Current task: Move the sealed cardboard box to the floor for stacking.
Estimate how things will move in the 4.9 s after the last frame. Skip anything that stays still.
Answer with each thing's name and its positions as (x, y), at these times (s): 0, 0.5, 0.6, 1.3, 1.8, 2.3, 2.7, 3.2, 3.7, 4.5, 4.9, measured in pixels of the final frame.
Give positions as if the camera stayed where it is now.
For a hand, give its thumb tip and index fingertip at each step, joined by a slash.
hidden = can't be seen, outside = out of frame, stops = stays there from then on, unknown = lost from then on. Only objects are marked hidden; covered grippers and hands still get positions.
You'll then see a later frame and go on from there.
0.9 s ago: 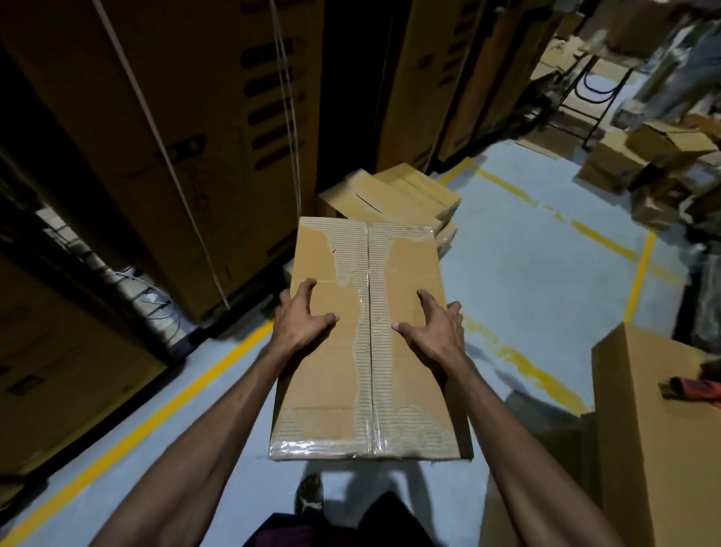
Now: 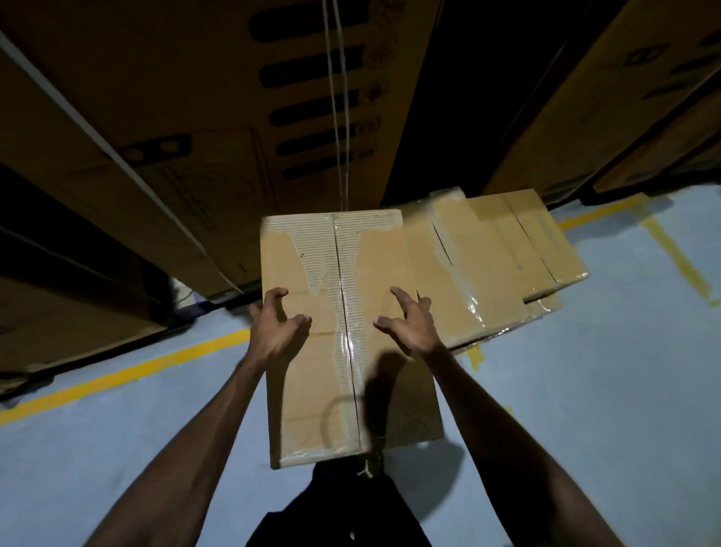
sealed cardboard box with torn surface: (347, 329) (364, 299) (367, 300) (359, 303) (349, 317) (360, 308) (367, 310) (374, 307) stops
left hand: (306, 318)/(288, 294) (341, 290)/(321, 279) (350, 285)/(328, 275) (344, 299)/(323, 280) (339, 321)/(309, 304) (344, 313)/(322, 292) (356, 327)/(335, 299) (387, 322)/(365, 298) (436, 372)/(438, 338) outside outside
right hand: (370, 317)/(392, 289) (386, 270)/(393, 269) (386, 272)/(396, 266) (383, 301)/(391, 265) (376, 309)/(378, 269) (381, 304)/(389, 273) (387, 309)/(400, 284) (396, 307)/(405, 291) (463, 373)/(481, 352) outside outside

